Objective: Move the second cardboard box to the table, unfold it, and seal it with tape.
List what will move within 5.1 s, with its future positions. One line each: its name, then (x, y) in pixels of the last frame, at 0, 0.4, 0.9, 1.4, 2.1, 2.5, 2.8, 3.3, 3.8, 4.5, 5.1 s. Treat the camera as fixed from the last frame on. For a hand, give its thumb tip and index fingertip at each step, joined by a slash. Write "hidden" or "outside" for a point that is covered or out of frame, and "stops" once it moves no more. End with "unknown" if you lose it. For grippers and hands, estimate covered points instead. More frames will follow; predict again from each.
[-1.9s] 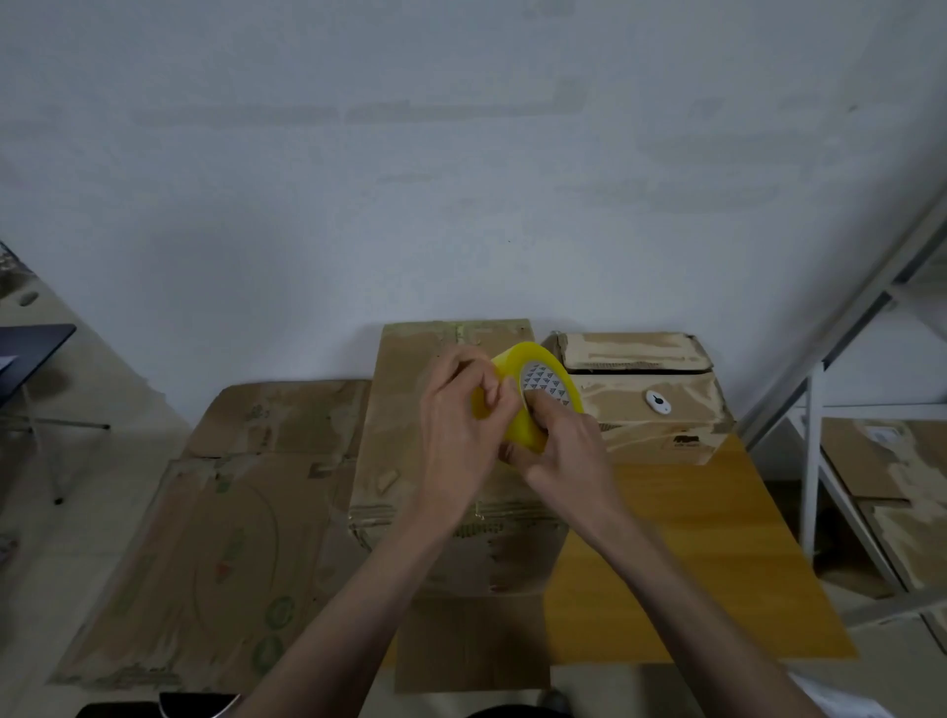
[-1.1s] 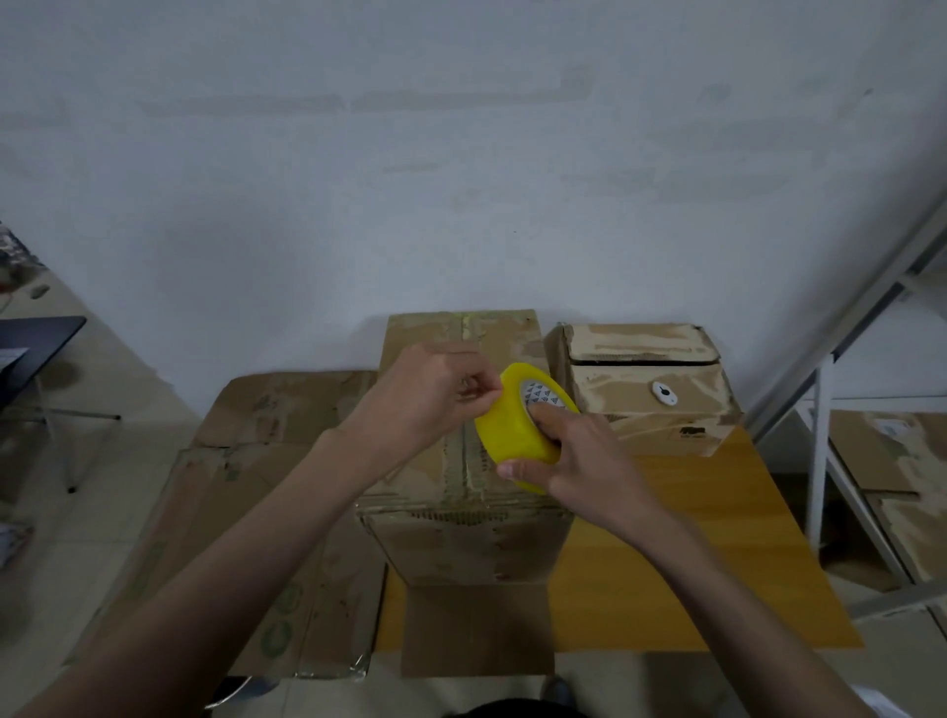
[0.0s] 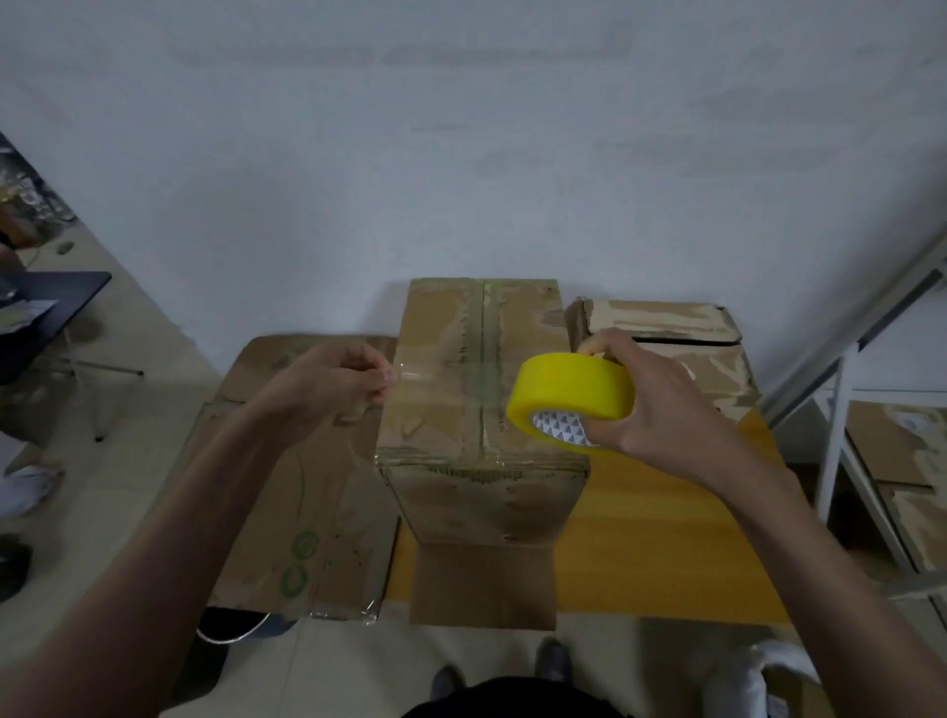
yellow tape roll: (571, 400) (502, 442) (477, 457) (471, 450) (481, 446) (509, 439) (524, 435) (530, 430) (553, 430) (604, 435) (607, 440)
left hand: (391, 375)/(390, 385) (370, 435)/(369, 438) (372, 454)/(369, 456) (374, 455)/(366, 459) (429, 506)/(406, 443) (424, 505)/(403, 443) (432, 509)/(411, 442) (463, 509)/(442, 441) (474, 511)/(458, 439) (494, 517)/(474, 442) (531, 531)/(513, 442)
right hand: (574, 421)/(579, 364) (493, 452)/(479, 396) (471, 469)/(456, 412) (462, 464)/(449, 403) (501, 479)/(499, 411) (528, 455)/(540, 408) (542, 450)/(546, 393) (548, 455)/(558, 398) (574, 448)/(584, 403) (618, 454)/(625, 400) (627, 458)/(637, 417)

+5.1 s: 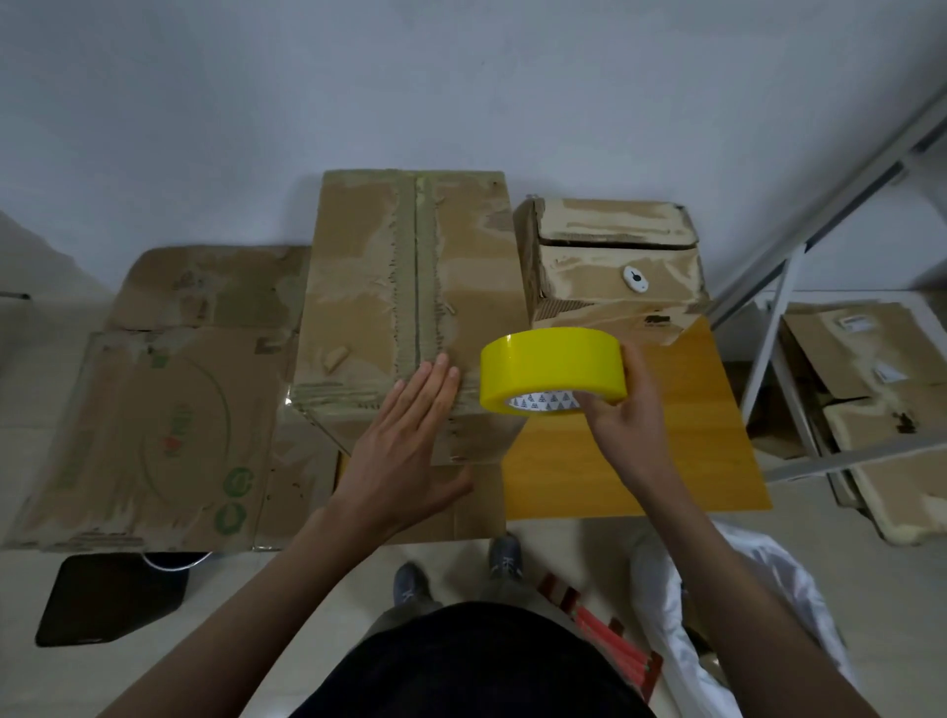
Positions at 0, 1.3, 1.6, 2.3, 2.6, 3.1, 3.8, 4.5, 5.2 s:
yellow tape roll: (552, 372) (588, 409) (591, 409) (589, 405) stops
small white oval cutter: (635, 278) (635, 278) (635, 278) (635, 278) (633, 275) (624, 299) (601, 401) (563, 427) (623, 449)
left hand: (471, 465)/(450, 371) (499, 476)/(496, 380) (550, 464)/(521, 365) (567, 454)/(529, 373) (553, 440)/(528, 373) (556, 423)/(527, 374) (566, 387)/(590, 376) stops
right hand: (575, 384)/(587, 340) (587, 413)/(612, 378) (582, 424)/(611, 387) (643, 328)/(645, 297) (625, 304)/(630, 275) (632, 305)/(629, 293) (600, 401)/(598, 388) (557, 421)/(558, 429) (628, 445)/(627, 439)

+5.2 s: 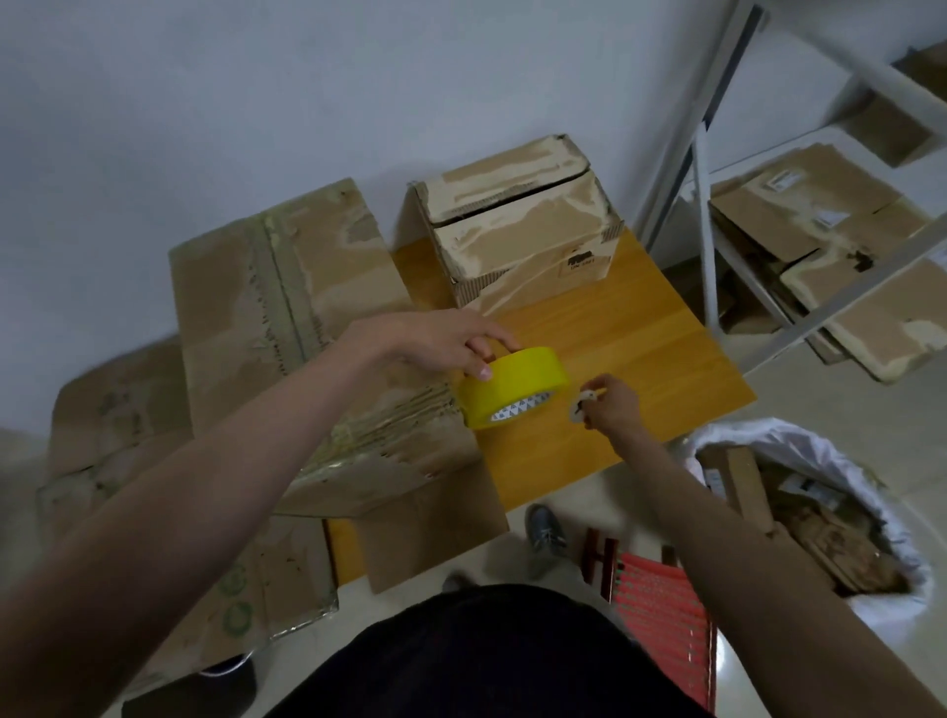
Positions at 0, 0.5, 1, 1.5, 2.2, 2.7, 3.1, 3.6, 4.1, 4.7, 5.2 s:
yellow tape roll: (512, 386) (515, 384) (525, 381) (559, 347) (536, 359) (531, 354) (553, 352) (591, 367) (585, 382) stops
small white oval cutter: (584, 404) (561, 426) stops
left hand: (490, 374)/(515, 346) (490, 375)/(513, 345) (471, 399)/(508, 342) (540, 337)/(507, 338) (518, 323)/(526, 331) (515, 317)/(519, 317) (539, 326)/(510, 296) (512, 335)/(491, 306) (361, 391)/(338, 355) (342, 464)/(327, 419) (343, 460)/(327, 429)
right hand: (588, 398)/(586, 392) (580, 407)/(572, 366) (546, 391)/(534, 349) (562, 385)/(580, 340) (530, 361)/(542, 317) (527, 356)/(537, 333) (549, 360)/(561, 310) (590, 389)/(572, 361) (412, 373)/(395, 353) (372, 445)/(360, 422) (361, 449)/(352, 430)

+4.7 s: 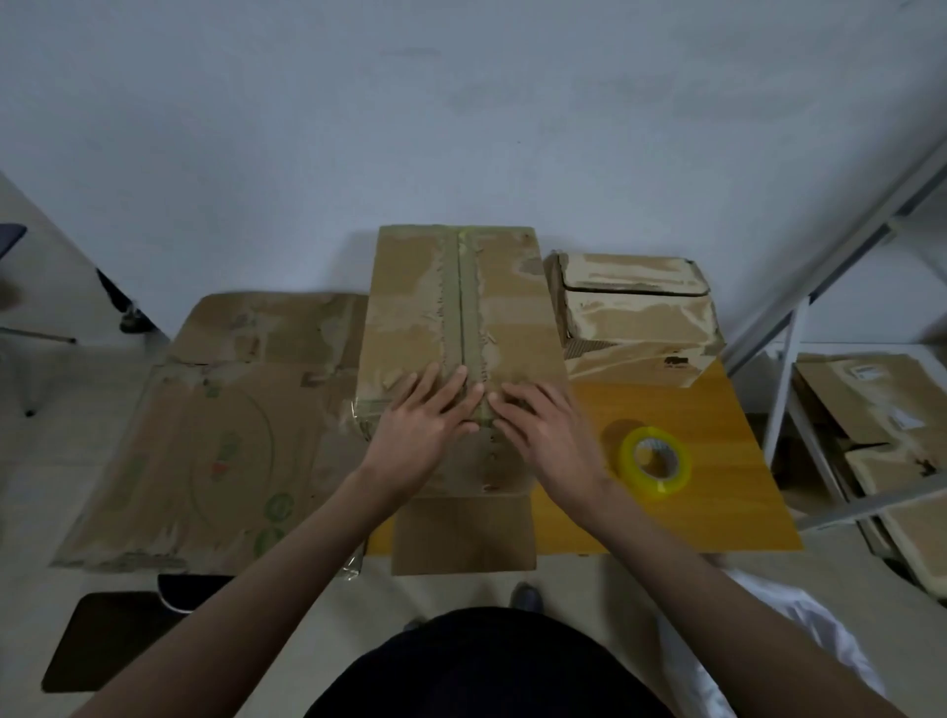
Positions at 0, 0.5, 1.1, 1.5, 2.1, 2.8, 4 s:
left hand: (468, 427)/(472, 387) (476, 422)/(471, 394) (402, 423)/(419, 405) (395, 416)/(392, 395) (362, 433)/(370, 400) (379, 438)/(383, 402) (412, 409)/(408, 397)
right hand: (502, 420)/(498, 400) (493, 419)/(491, 402) (544, 418)/(536, 402) (552, 420)/(545, 400) (569, 428)/(561, 399) (586, 400)/(565, 399) (546, 414)/(545, 395)

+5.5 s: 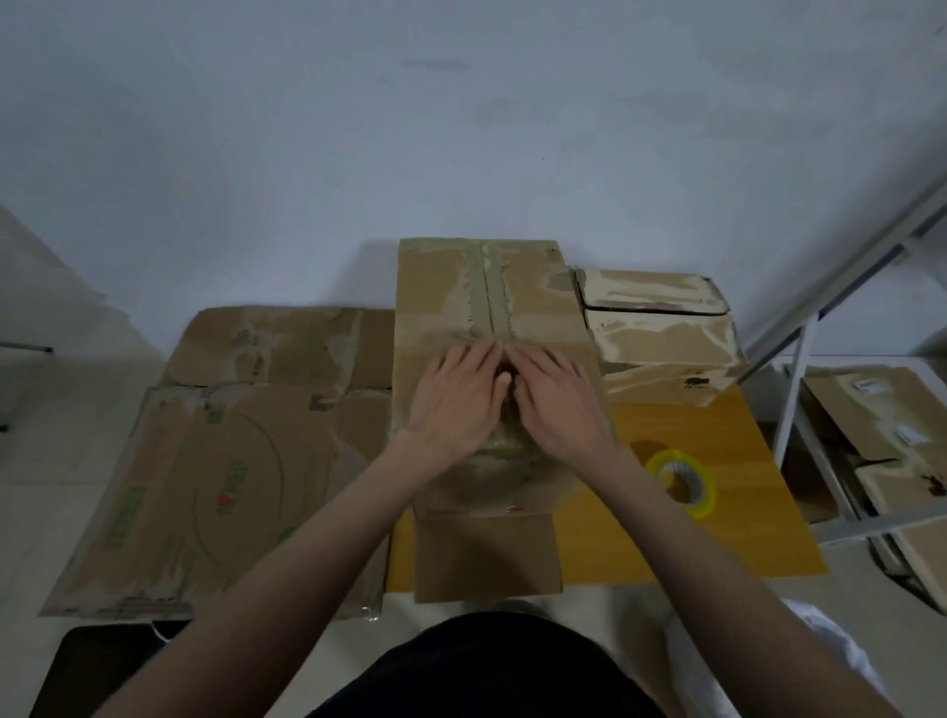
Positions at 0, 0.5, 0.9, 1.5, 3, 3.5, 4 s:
large cardboard box with white label: (493, 388) (493, 388) (493, 388) (487, 386) (375, 375) (410, 396) (406, 401)
left hand: (506, 369)/(499, 345) (492, 277)/(489, 258) (486, 249)/(483, 236) (432, 233)/(421, 227) (274, 361)/(255, 359) (306, 453)/(276, 433) (366, 348)/(373, 310)
right hand: (520, 375)/(509, 347) (509, 275)/(498, 261) (504, 244)/(496, 239) (528, 237)/(531, 221) (350, 473)/(335, 383) (403, 504)/(360, 456) (451, 452)/(465, 427)

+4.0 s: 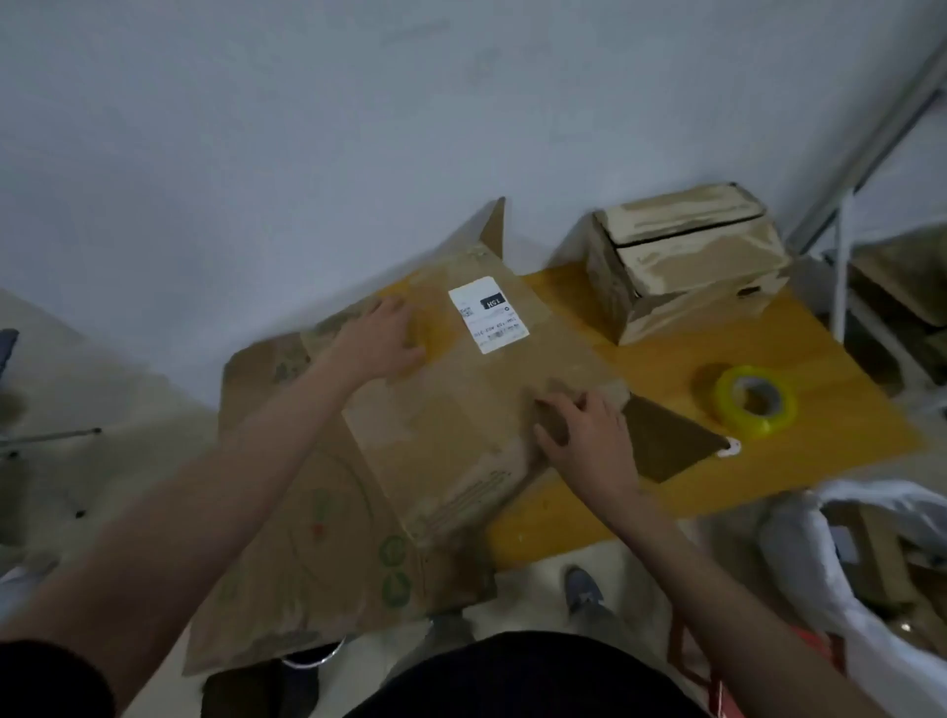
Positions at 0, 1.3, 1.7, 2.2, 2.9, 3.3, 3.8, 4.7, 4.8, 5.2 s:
large cardboard box with white label: (466, 388) (463, 376) (497, 347) (506, 368) (508, 370) (507, 372) (507, 385) (501, 363) stops
left hand: (421, 345)/(415, 305) (431, 263)/(410, 183) (411, 326)/(351, 260) (320, 330)/(261, 283) (350, 350)/(363, 318) (347, 295)/(362, 320) (371, 344)/(382, 314) (410, 265)/(394, 170) (410, 262)/(394, 167) (414, 270)/(396, 170)
right hand: (538, 425)/(544, 396) (584, 341)/(646, 310) (590, 357)/(642, 308) (677, 359)/(713, 337) (665, 336)/(647, 306) (673, 277)/(648, 290) (627, 449)/(608, 394) (648, 364)/(714, 298) (672, 347)/(752, 289) (633, 342)/(670, 250)

